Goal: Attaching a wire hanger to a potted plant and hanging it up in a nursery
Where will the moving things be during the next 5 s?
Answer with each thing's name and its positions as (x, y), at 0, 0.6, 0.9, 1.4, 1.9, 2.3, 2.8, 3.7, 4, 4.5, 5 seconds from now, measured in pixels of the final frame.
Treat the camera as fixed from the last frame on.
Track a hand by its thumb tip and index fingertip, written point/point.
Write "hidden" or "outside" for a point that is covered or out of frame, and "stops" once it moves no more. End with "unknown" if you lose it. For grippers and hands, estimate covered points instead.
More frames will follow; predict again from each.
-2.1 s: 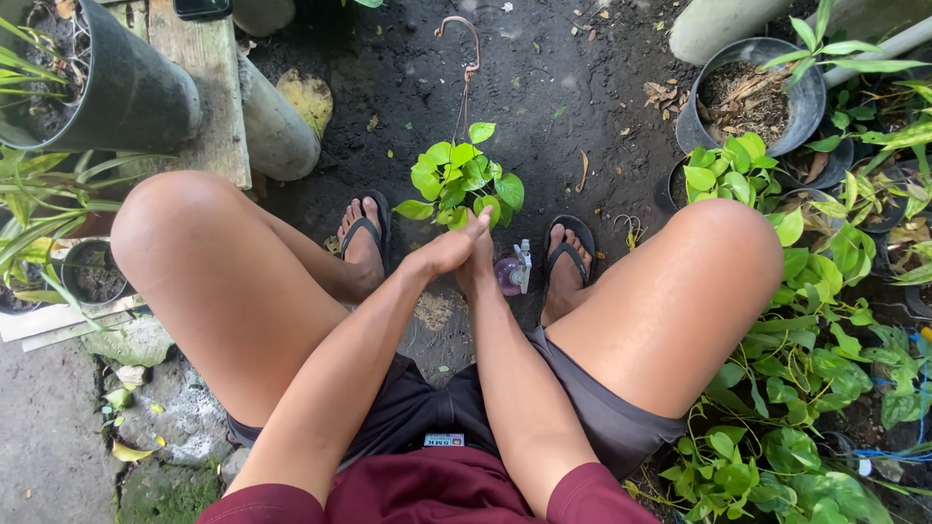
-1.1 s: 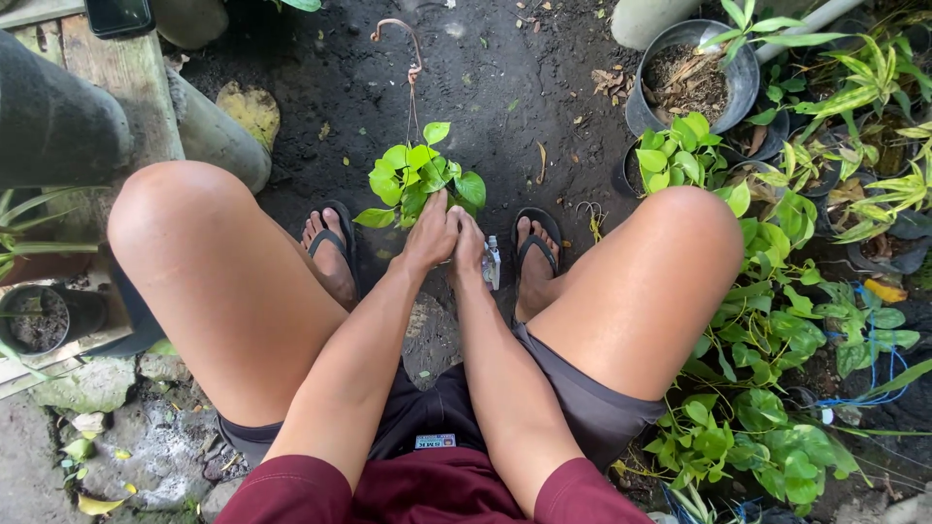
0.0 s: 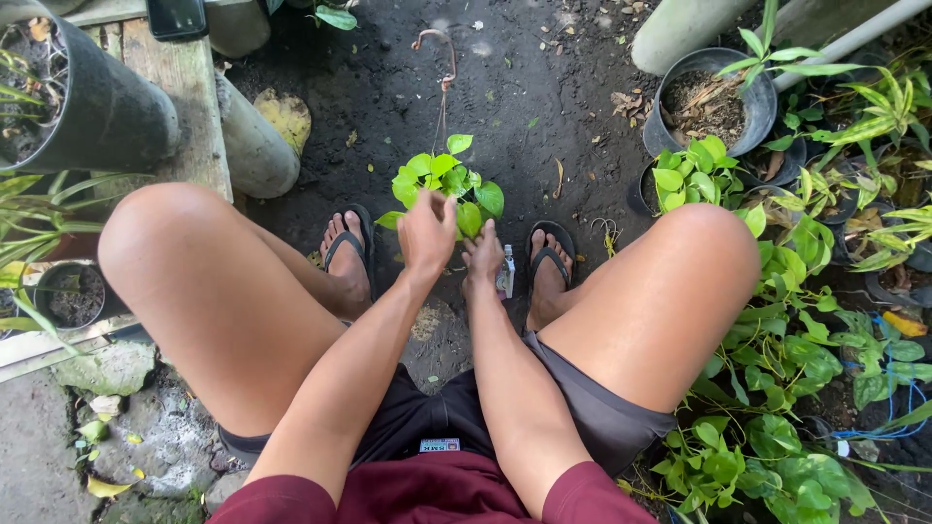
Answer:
left hand: (452, 199)/(446, 204) (457, 113)/(463, 106) (447, 91)/(454, 81) (417, 113)/(418, 101) (446, 203)/(438, 219) (484, 224)/(451, 225) (472, 231)/(450, 240) (447, 115)/(463, 106) (441, 90)/(456, 85) (427, 135)/(397, 109) (466, 227)/(440, 218)
right hand: (492, 219)/(482, 224) (485, 228)/(488, 221) (497, 226)/(508, 220) (471, 223)/(448, 223) (473, 213)/(443, 212) (482, 222)/(444, 218) (472, 216)/(448, 220) (483, 232)/(486, 226) (477, 229)/(495, 224) (447, 239)/(450, 232) (465, 221)/(452, 218)

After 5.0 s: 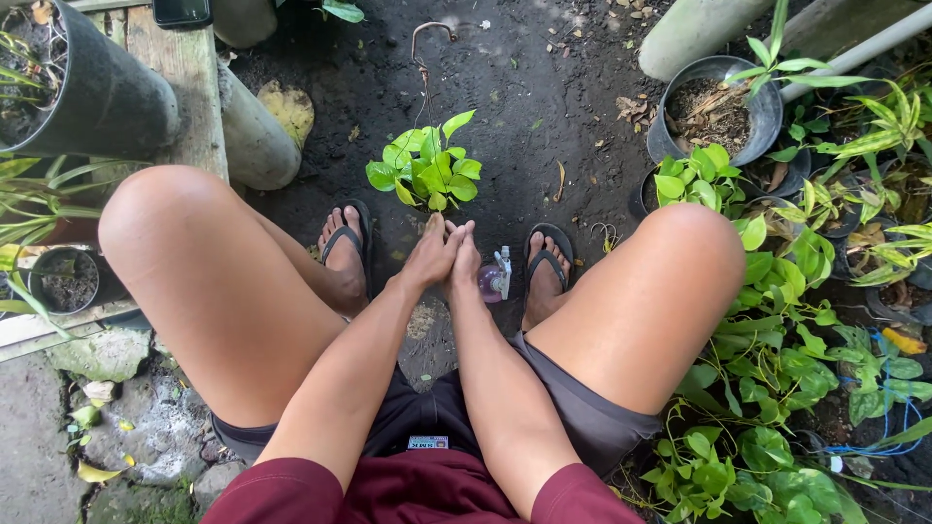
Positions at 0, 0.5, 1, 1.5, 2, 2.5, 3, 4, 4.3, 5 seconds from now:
green potted plant with wire hanger: (428, 169) (428, 169) (428, 169) (437, 183) (448, 186) (452, 171) (453, 168) (455, 169) (453, 172) (450, 185)
left hand: (466, 226)/(441, 217) (467, 213)/(460, 227) (446, 114)/(415, 97) (464, 104)/(465, 109) (470, 120)/(470, 104) (435, 213)/(442, 205) (443, 215)/(443, 196) (458, 201)/(447, 197) (460, 211)/(461, 209) (447, 225)/(453, 242)
right hand: (466, 221)/(453, 217) (478, 221)/(458, 221) (475, 226)/(468, 224) (484, 227)/(481, 223) (467, 237)/(466, 233) (458, 225)/(459, 223) (460, 218)/(459, 218) (476, 215)/(466, 218) (479, 213)/(467, 217) (491, 227)/(475, 229)

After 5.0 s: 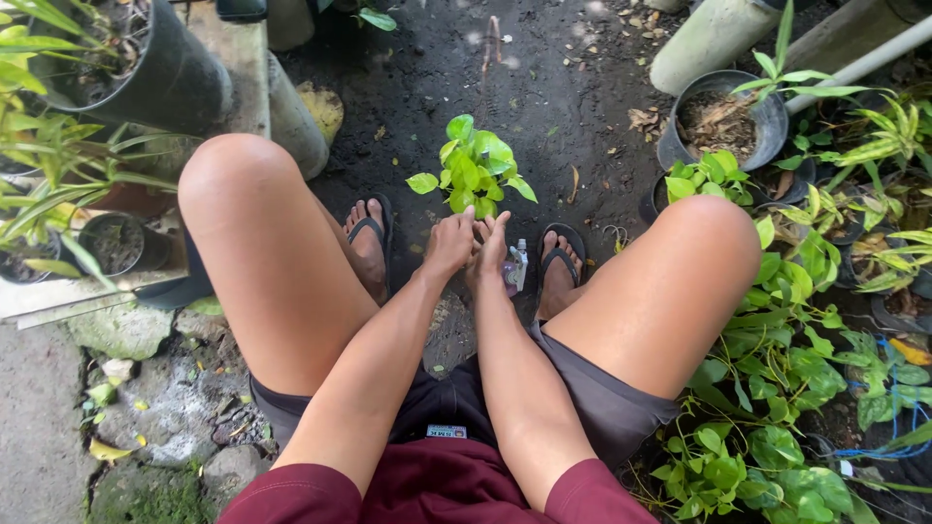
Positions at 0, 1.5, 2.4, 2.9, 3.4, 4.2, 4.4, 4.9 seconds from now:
left hand: (471, 207)/(474, 227) (461, 197)/(445, 188) (461, 199)/(457, 190) (440, 181)/(445, 189) (459, 173)/(464, 184) (488, 187)/(486, 184) (486, 190)/(486, 188) (484, 193)/(481, 189)
right hand: (511, 216)/(493, 221) (491, 206)/(490, 200) (471, 192)/(473, 184) (453, 176)/(446, 185) (498, 223)/(498, 213) (476, 211)/(486, 191) (480, 206)/(494, 182) (479, 211)/(488, 191)

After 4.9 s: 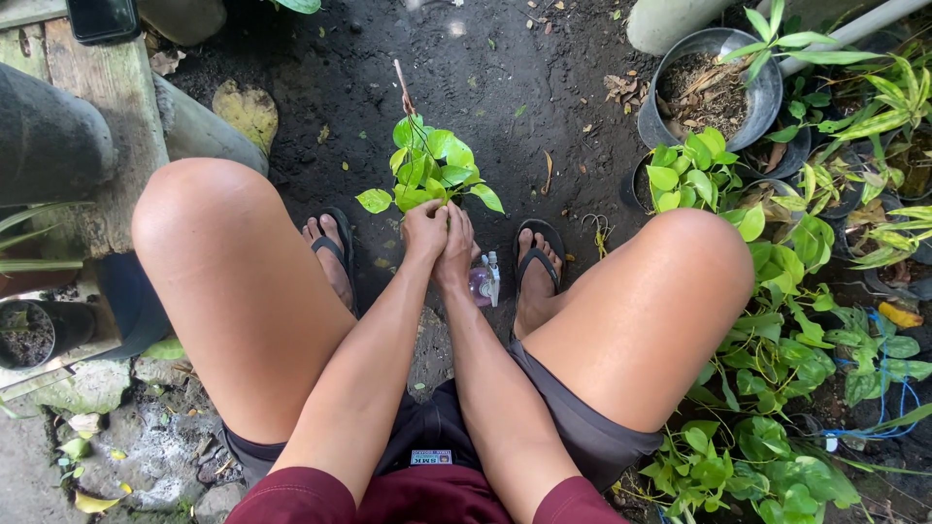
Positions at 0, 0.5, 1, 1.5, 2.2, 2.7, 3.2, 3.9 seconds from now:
left hand: (444, 208)/(442, 200) (443, 209)/(453, 205) (427, 207)/(427, 195) (445, 195)/(432, 172) (445, 199)/(443, 182) (440, 205)/(447, 190) (467, 226)/(470, 220) (501, 249)/(493, 243)
right hand: (441, 226)/(450, 201) (441, 224)/(444, 200) (442, 236)/(436, 215) (436, 217)/(445, 194) (451, 191)/(430, 196) (448, 193)/(422, 198) (485, 241)/(496, 226) (485, 268)/(484, 260)

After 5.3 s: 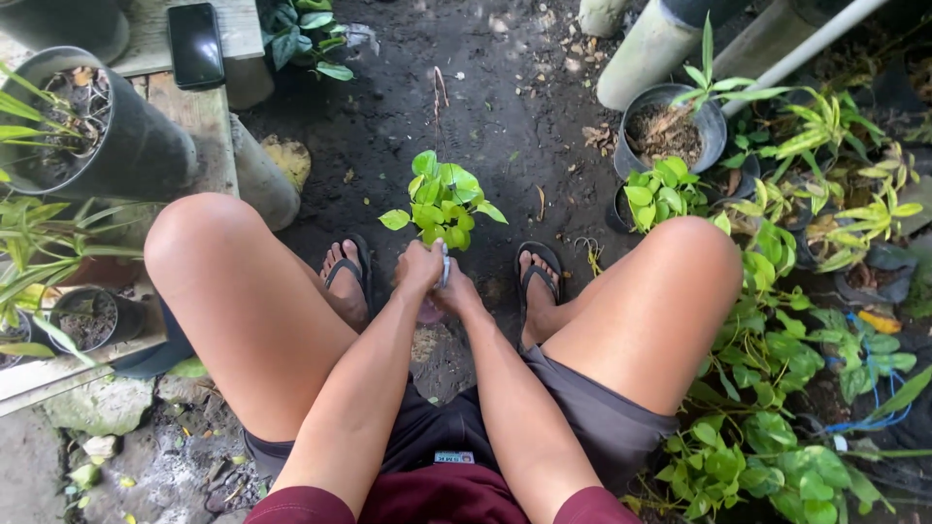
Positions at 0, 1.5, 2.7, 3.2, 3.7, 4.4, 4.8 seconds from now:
small purple spray bottle: (434, 295) (554, 300) stops
left hand: (441, 241)/(429, 252) (424, 227)/(421, 224) (433, 230)/(423, 233) (427, 233)/(430, 229) (442, 169)/(412, 153) (458, 105)/(472, 107) (444, 112)/(462, 110)
right hand: (425, 293)/(438, 265) (447, 245)/(447, 239) (450, 245)/(443, 233) (435, 207)/(430, 222) (466, 223)/(460, 218) (507, 218)/(506, 210) (476, 236)/(494, 233)

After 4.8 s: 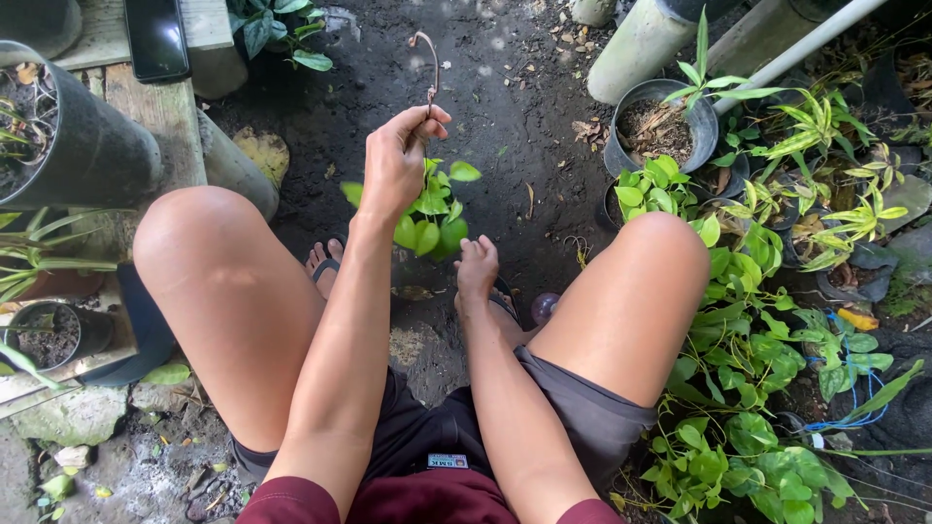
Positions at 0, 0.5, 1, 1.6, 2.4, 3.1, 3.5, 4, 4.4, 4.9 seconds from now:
green potted plant with wire hanger: (430, 210) (426, 201) (417, 198) stops
left hand: (429, 122)/(449, 120) (409, 140)/(390, 121) (386, 214)/(400, 230) (410, 211)/(407, 200) (426, 219)/(425, 216) (404, 215)/(417, 212) (405, 220)/(403, 219) (418, 219)/(417, 216) (411, 225)/(413, 218) (409, 230)/(417, 218)
right hand: (463, 241)/(481, 237) (428, 250)/(428, 243) (400, 268)/(400, 229) (428, 238)/(430, 208) (437, 214)/(439, 208) (439, 222)/(415, 222) (425, 234)/(420, 222) (422, 218)/(410, 213) (418, 207)/(415, 205) (429, 208)/(419, 212)

